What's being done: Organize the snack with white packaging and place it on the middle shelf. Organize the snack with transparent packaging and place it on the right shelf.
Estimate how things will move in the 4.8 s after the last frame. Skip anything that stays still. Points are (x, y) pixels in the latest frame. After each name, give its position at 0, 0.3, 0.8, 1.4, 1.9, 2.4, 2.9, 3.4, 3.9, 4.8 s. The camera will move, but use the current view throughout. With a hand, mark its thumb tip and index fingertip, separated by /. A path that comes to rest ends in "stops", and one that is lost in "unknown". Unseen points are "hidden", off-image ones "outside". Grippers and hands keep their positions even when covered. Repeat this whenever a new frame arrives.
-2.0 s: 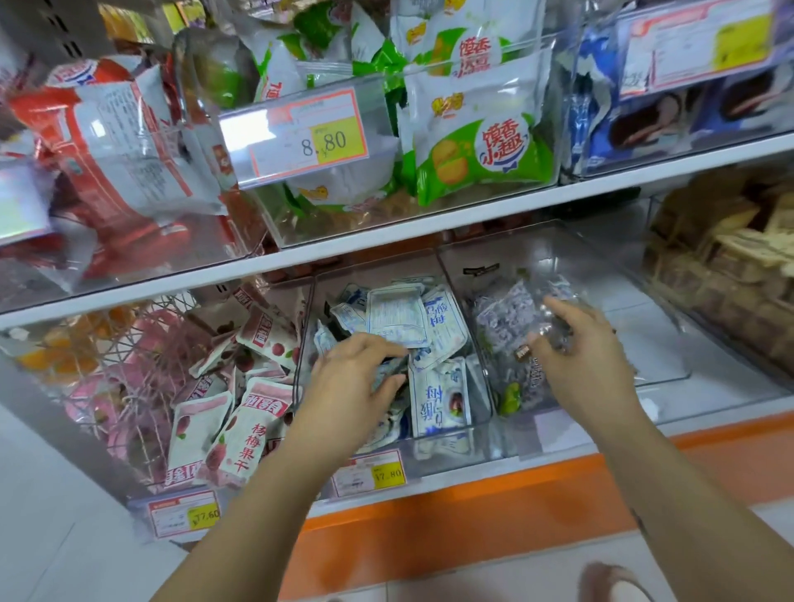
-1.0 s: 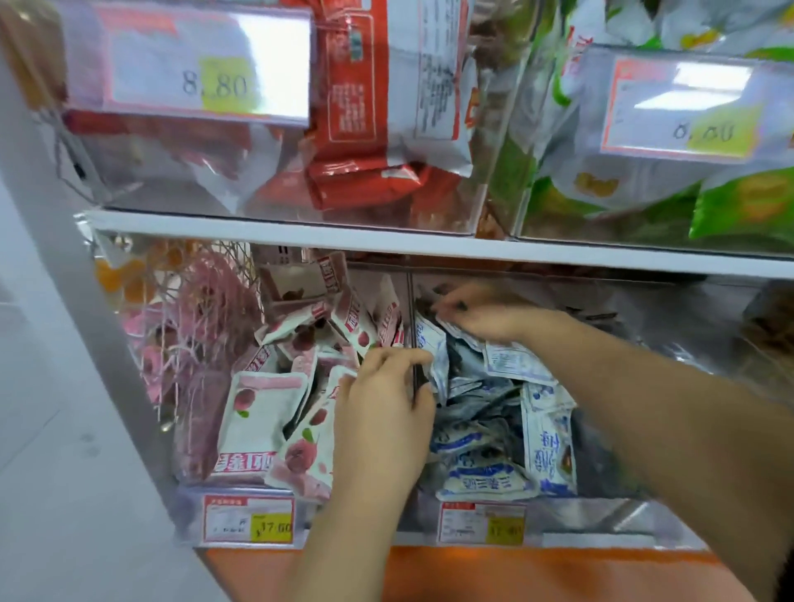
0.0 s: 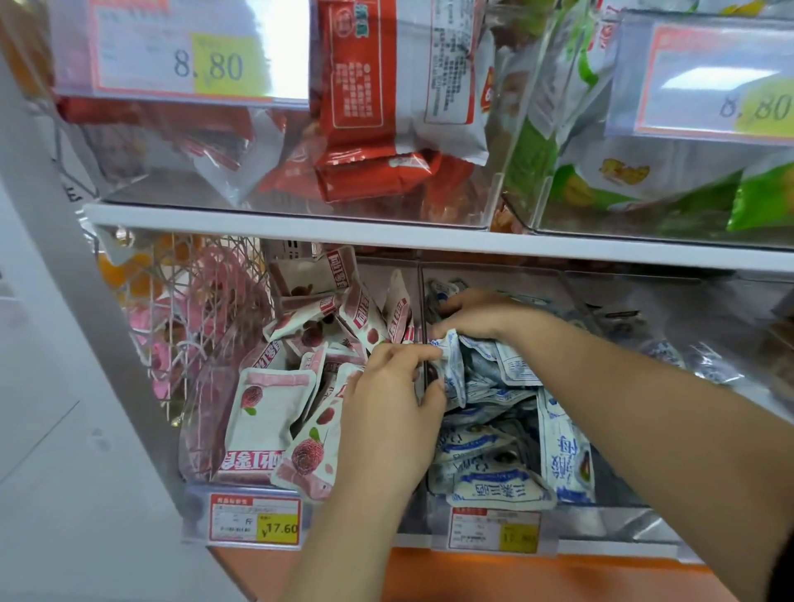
clear plum packet: hidden (438, 298) (475, 323) (701, 367) (660, 363) (660, 363) (660, 363) (659, 355) outside (561, 351)
clear plum packet: hidden hidden hidden hidden (719, 448) outside outside (638, 375) (743, 420) hidden
left hand: (440, 375)/(449, 346) (439, 374)/(447, 343) (454, 377)/(459, 345) (604, 461)/(586, 389) (596, 443)/(561, 384) (667, 405)/(666, 386) outside (617, 364)/(635, 364) (709, 381)/(739, 379) (604, 356)/(509, 336)
right hand: (422, 331)/(431, 307) (436, 319)/(441, 315) (514, 307)/(514, 334) (753, 390)/(755, 381) (732, 449)/(716, 425) outside outside (685, 351)/(698, 358) outside (680, 395)/(695, 377)

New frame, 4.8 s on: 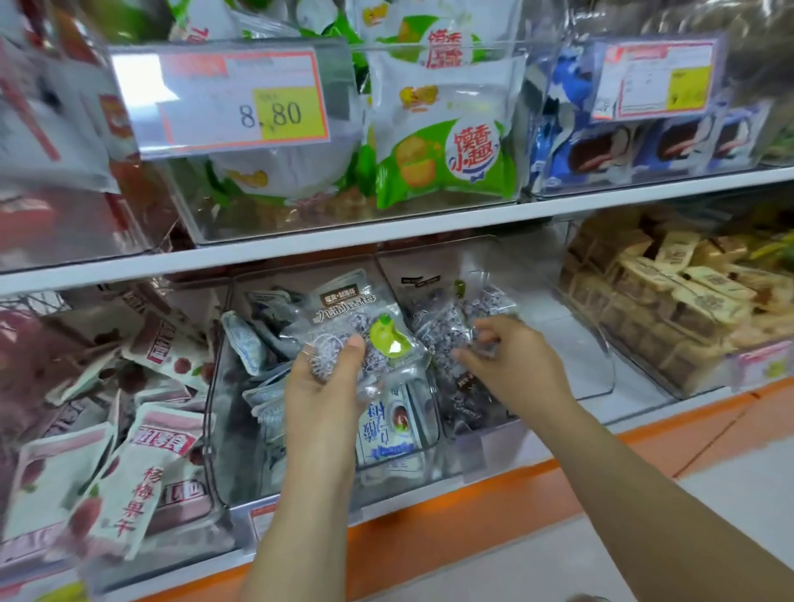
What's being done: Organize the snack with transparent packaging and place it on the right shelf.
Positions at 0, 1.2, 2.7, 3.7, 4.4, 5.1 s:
clear plum packet: (351, 333) (483, 366) hidden hidden hidden hidden
stack of clear plum packets: (453, 333) (588, 360) (443, 369) (375, 324) stops
clear plum packet: hidden hidden (512, 315) (491, 254) (483, 296) hidden
clear plum packet: hidden hidden hidden hidden (478, 379) (506, 320)
left hand: (356, 332)/(300, 332) (492, 363)/(426, 290) (453, 372)/(376, 311) (371, 310)/(307, 319) stops
right hand: (455, 343)/(472, 323) (624, 367)/(630, 318) (537, 314)/(493, 306) (510, 262)/(486, 237) (481, 412)/(475, 365) (533, 316)/(526, 323)

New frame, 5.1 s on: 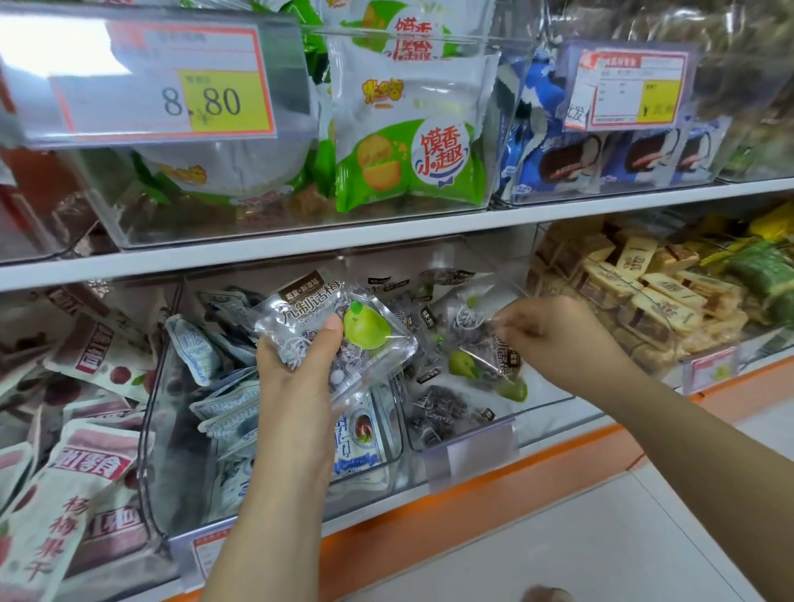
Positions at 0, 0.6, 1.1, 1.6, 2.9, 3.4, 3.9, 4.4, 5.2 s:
stack of clear plum packets: (337, 330) (337, 326) (333, 334) (343, 326) (353, 338) (354, 330) (356, 328) (349, 333) (348, 334)
clear plum packet: (474, 329) (418, 273) stops
clear plum packet: hidden hidden hidden (451, 407) (520, 396) (496, 402) (482, 395) (477, 400) (463, 377)
left hand: (333, 316)/(262, 323) (340, 310)/(261, 322) (334, 315)/(251, 323) (346, 312)/(260, 314) (363, 322)/(272, 316) (360, 313)/(273, 311) (366, 313)/(276, 305) (357, 315)/(274, 311) (360, 311)/(276, 300)
right hand: (501, 324)/(494, 330) (424, 272)/(425, 270) (459, 367)/(450, 367) (453, 416)/(440, 388) (475, 387)/(490, 401) (463, 409)/(457, 409) (468, 394)/(437, 387) (457, 386)/(440, 383) (486, 370)/(482, 366)

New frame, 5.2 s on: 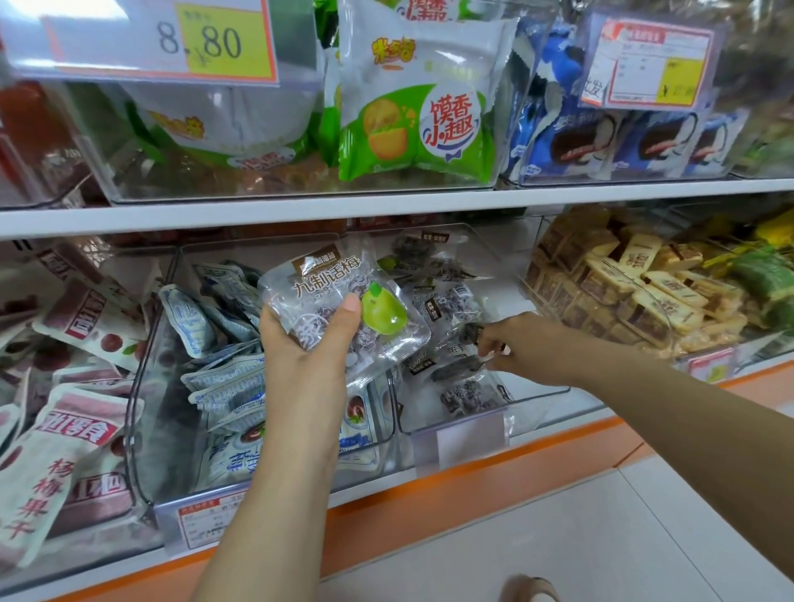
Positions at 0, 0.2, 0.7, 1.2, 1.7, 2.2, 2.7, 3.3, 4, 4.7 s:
stack of clear plum packets: (345, 310) (347, 311) (347, 308) (344, 311) (336, 312) (338, 311) (337, 312) (339, 310) (313, 305) (325, 309)
clear plum packet: (459, 364) (459, 353) (460, 351) (466, 341) hidden hidden hidden hidden hidden hidden
clear plum packet: (471, 397) (471, 397) (471, 397) (485, 390) (470, 383) (471, 375) (497, 384) (494, 398) (504, 392) (504, 392)
clear plum packet: hidden hidden hidden hidden hidden hidden hidden (463, 337) (441, 334) (486, 367)
left hand: (359, 286)/(273, 272) (364, 288)/(277, 270) (350, 290)/(263, 286) (352, 292)/(264, 289) (346, 293)/(260, 287) (348, 292)/(276, 276) (345, 292)/(256, 289) (345, 290)/(257, 289) (324, 284)/(246, 274) (336, 288)/(248, 278)
right hand: (483, 357)/(478, 354) (477, 318)/(475, 322) (453, 356)/(451, 354) (431, 376)/(442, 376) (487, 385)/(464, 361) (461, 345)/(451, 347) (496, 384)/(480, 371) (455, 367)/(453, 378) (442, 324)/(439, 324) (519, 333)/(487, 330)

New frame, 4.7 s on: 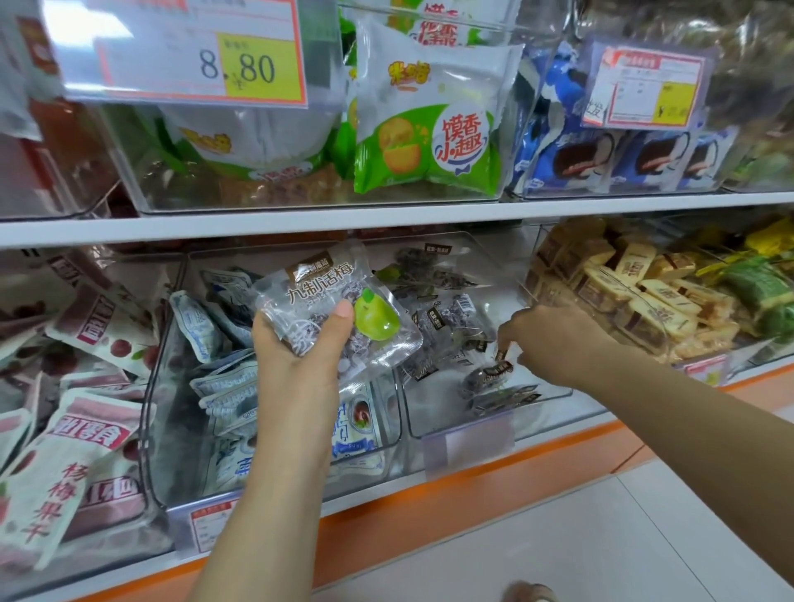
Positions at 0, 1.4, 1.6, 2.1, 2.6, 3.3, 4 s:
stack of clear plum packets: (337, 315) (500, 455) (496, 367) (452, 359) (461, 399) stops
clear plum packet: (488, 372) hidden hidden hidden hidden hidden (516, 381)
left hand: (349, 294)/(259, 284) (551, 535)/(501, 360) (463, 367)/(415, 284) (348, 316)/(348, 292) (371, 323)/(374, 303) (498, 335)/(520, 328) (570, 392)/(518, 368)
right hand: (520, 339)/(488, 336) (510, 505)/(476, 413) (506, 408)/(496, 335) (454, 388)/(457, 340) (428, 396)/(417, 375) (596, 366)/(585, 360) (571, 393)/(557, 368)

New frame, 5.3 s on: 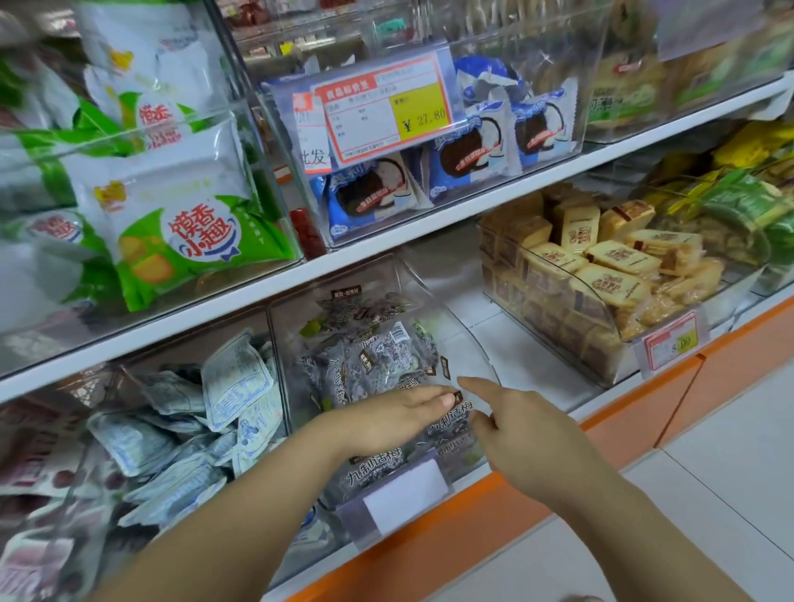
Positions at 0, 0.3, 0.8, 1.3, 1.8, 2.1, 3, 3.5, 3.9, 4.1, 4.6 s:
clear plum packet: (378, 357) (378, 357) (402, 343) (439, 345) (443, 363) (416, 360) (426, 391) stops
clear plum packet: hidden hidden hidden hidden hidden hidden (356, 357) (358, 398) (365, 396) (371, 377) (512, 324)
left hand: (458, 392)/(462, 379) (427, 366)/(433, 356) (400, 334)/(399, 333) (420, 353)/(411, 353) (443, 373)/(460, 319) (414, 358)/(398, 346) (435, 390)/(451, 380) (356, 375)/(396, 351) (356, 373)/(360, 369) (359, 352)/(355, 345) (386, 349)/(404, 338)
right hand: (469, 398)/(447, 364) (467, 382)/(454, 348) (485, 356)/(472, 342) (474, 363)/(467, 353) (441, 371)/(439, 336) (494, 335)/(491, 319) (470, 385)/(467, 360) (467, 386)/(463, 362) (473, 373)/(468, 347) (454, 365)/(451, 331) (500, 336)/(510, 343)

